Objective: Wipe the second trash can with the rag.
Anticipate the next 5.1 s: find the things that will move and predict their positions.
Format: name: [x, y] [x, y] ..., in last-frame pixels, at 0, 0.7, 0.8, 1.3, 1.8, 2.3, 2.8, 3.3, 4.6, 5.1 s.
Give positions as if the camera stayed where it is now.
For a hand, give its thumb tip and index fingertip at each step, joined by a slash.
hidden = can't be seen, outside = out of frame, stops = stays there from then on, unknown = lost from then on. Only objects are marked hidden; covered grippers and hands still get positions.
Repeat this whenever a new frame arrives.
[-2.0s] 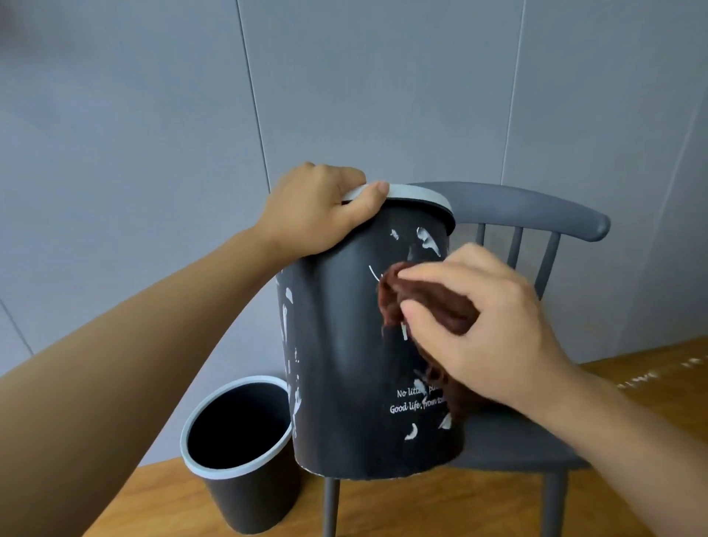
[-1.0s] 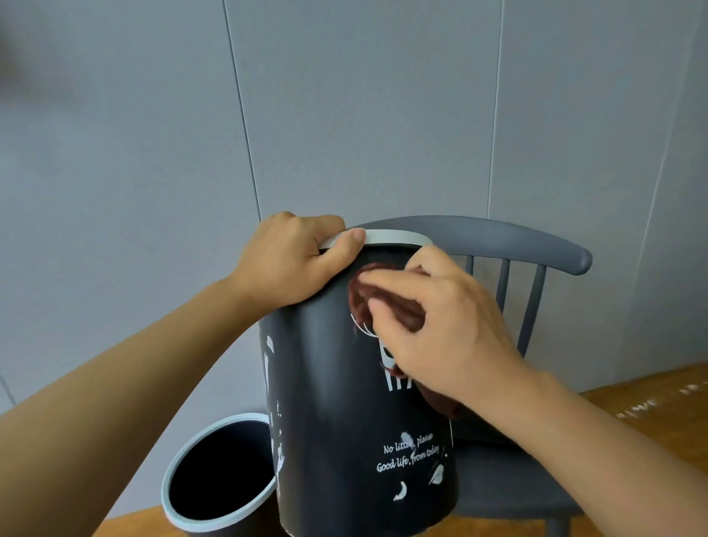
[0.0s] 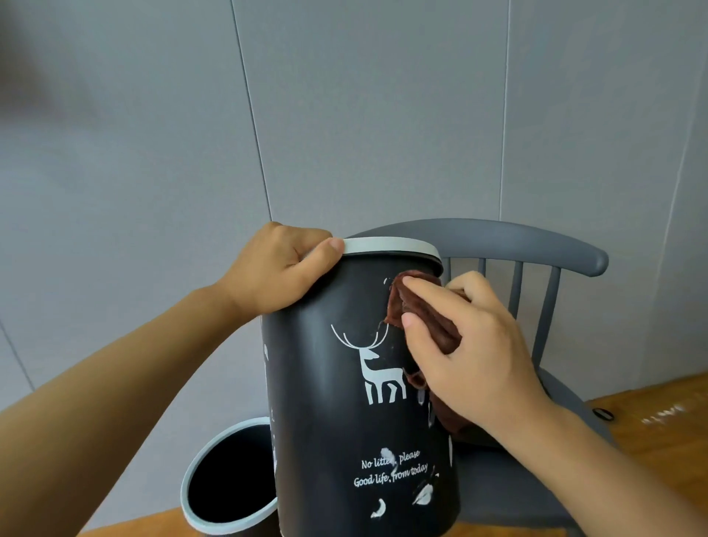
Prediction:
black trash can with white deer print: [360, 390] [370, 386] [371, 386] [362, 389] [365, 396] [362, 395] [369, 396] [374, 392] [363, 385] [362, 382]
brown rag: [425, 319] [442, 306] [432, 314] [438, 315] [427, 319] [406, 331] [411, 310] [417, 325] [412, 355] [412, 346]
left hand: [339, 243]/[297, 266] [393, 232]/[348, 253] [390, 230]/[348, 255] [374, 237]/[342, 268] [357, 233]/[339, 260] [352, 235]/[333, 264] [378, 234]/[348, 264] [383, 231]/[357, 262] [359, 225]/[329, 253] [358, 224]/[327, 253]
right hand: [415, 315]/[408, 278] [419, 313]/[448, 262] [409, 330]/[429, 280] [411, 333]/[445, 272] [409, 326]/[423, 282] [392, 331]/[390, 306] [396, 319]/[392, 281] [404, 329]/[397, 292] [399, 367]/[400, 319] [401, 352]/[396, 317]

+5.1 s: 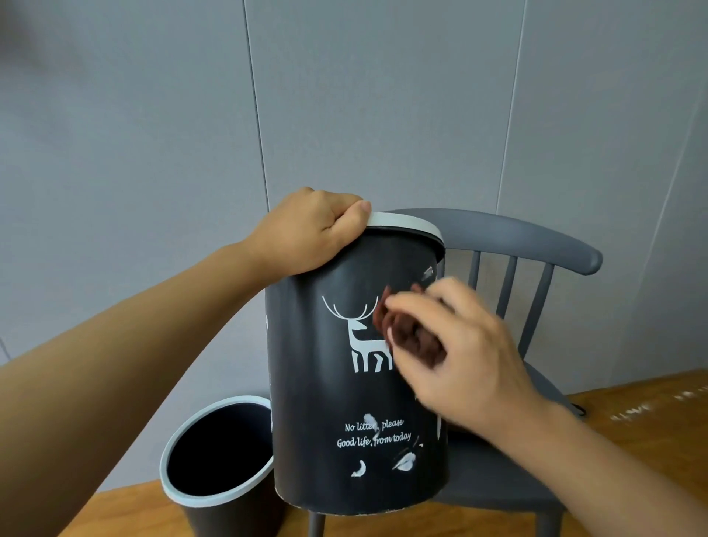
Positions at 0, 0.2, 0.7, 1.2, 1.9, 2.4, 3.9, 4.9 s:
black trash can with white deer print: [356, 363] [358, 360] [359, 358] [364, 361] [358, 348] [355, 347] [362, 345] [360, 342]
brown rag: [409, 330] [412, 287] [403, 298] [356, 325] [379, 466] [398, 480] [398, 393] [412, 485]
left hand: [362, 203]/[328, 230] [366, 202]/[334, 229] [368, 201]/[336, 226] [389, 204]/[353, 229] [369, 198]/[336, 220] [361, 200]/[328, 223] [375, 200]/[342, 224] [369, 198]/[334, 220]
right hand: [397, 335]/[395, 300] [398, 287]/[407, 256] [381, 305]/[389, 269] [340, 338]/[349, 308] [362, 481]/[359, 437] [379, 487]/[372, 451] [378, 398]/[385, 358] [419, 503]/[394, 438]

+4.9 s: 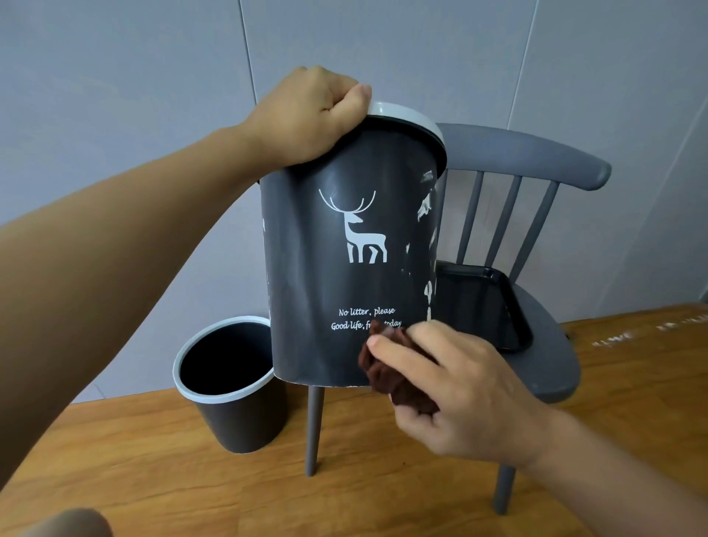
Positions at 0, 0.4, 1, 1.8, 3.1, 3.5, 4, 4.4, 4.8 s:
brown rag: [394, 369] [421, 263] [424, 328] [387, 232] [411, 306] [365, 227] [442, 239] [380, 227] [392, 220]
left hand: [361, 86]/[323, 110] [361, 87]/[323, 114] [352, 86]/[315, 111] [363, 86]/[326, 115] [360, 86]/[321, 113] [358, 85]/[321, 114] [361, 87]/[321, 112] [348, 87]/[311, 117] [346, 89]/[309, 118]
right hand: [399, 383]/[379, 329] [405, 275]/[419, 227] [407, 340]/[411, 295] [369, 250]/[369, 199] [386, 312]/[392, 273] [345, 239]/[350, 202] [406, 250]/[435, 205] [391, 241]/[395, 175] [378, 237]/[405, 181]

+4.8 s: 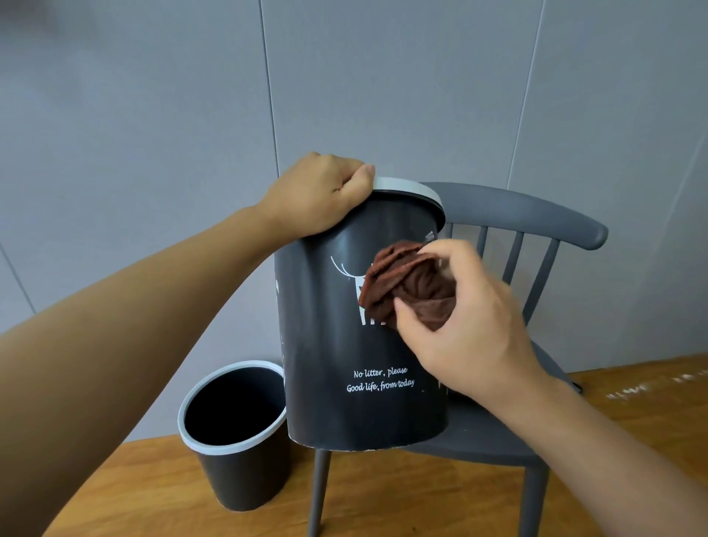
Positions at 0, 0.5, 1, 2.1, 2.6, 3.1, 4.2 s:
brown rag: [408, 286] [377, 262] [378, 255] [437, 380] [413, 417] [393, 418] [434, 257]
left hand: [365, 167]/[332, 192] [368, 166]/[337, 193] [373, 168]/[340, 192] [366, 165]/[333, 188] [350, 170]/[319, 190] [397, 167]/[380, 186] [386, 172]/[350, 200]
right hand: [395, 300]/[419, 252] [360, 277]/[368, 235] [364, 264]/[369, 235] [414, 376]/[418, 350] [394, 414]/[399, 387] [379, 425]/[376, 392] [415, 257]/[421, 227]

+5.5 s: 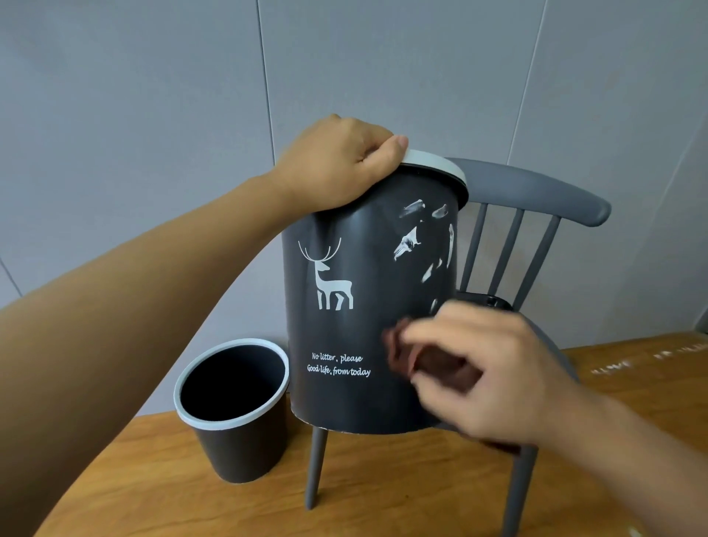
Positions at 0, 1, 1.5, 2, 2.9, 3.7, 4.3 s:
brown rag: [431, 359] [465, 216] [468, 221] [442, 232] [438, 226] [410, 285] [414, 216]
left hand: [399, 136]/[355, 161] [396, 136]/[356, 168] [388, 137]/[346, 167] [387, 135]/[351, 166] [404, 138]/[361, 171] [398, 137]/[356, 169] [406, 137]/[368, 175]
right hand: [416, 366]/[405, 338] [453, 214]/[456, 188] [452, 209]/[454, 193] [427, 236]/[424, 204] [425, 231]/[410, 209] [403, 295]/[388, 282] [404, 222]/[384, 204]

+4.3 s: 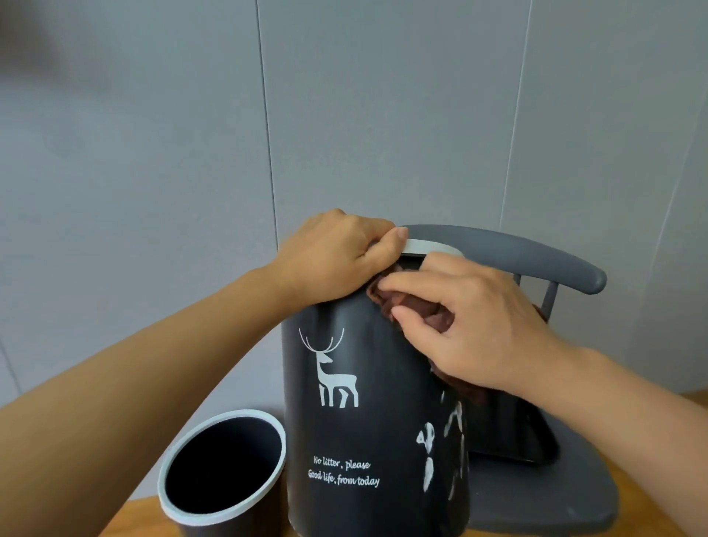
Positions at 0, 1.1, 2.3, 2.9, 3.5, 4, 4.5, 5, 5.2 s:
black trash can with white deer print: [374, 390] [368, 379] [387, 382] [385, 389] [378, 375] [375, 371] [380, 370] [378, 370] [384, 373]
brown rag: [412, 303] [420, 400] [440, 332] [422, 318] [410, 366] [420, 462] [427, 491] [445, 493] [453, 381]
left hand: [400, 227]/[365, 260] [381, 221]/[343, 246] [422, 244]/[369, 252] [430, 239]/[368, 255] [418, 235]/[388, 244] [412, 234]/[392, 240] [419, 232]/[401, 240] [419, 235]/[400, 246] [430, 238]/[409, 246]
right hand: [402, 310]/[381, 290] [425, 421]/[395, 367] [455, 355]/[443, 294] [413, 326]/[413, 287] [403, 387]/[402, 346] [409, 464]/[403, 439] [413, 501]/[413, 483] [429, 507]/[427, 493] [434, 390]/[428, 369]

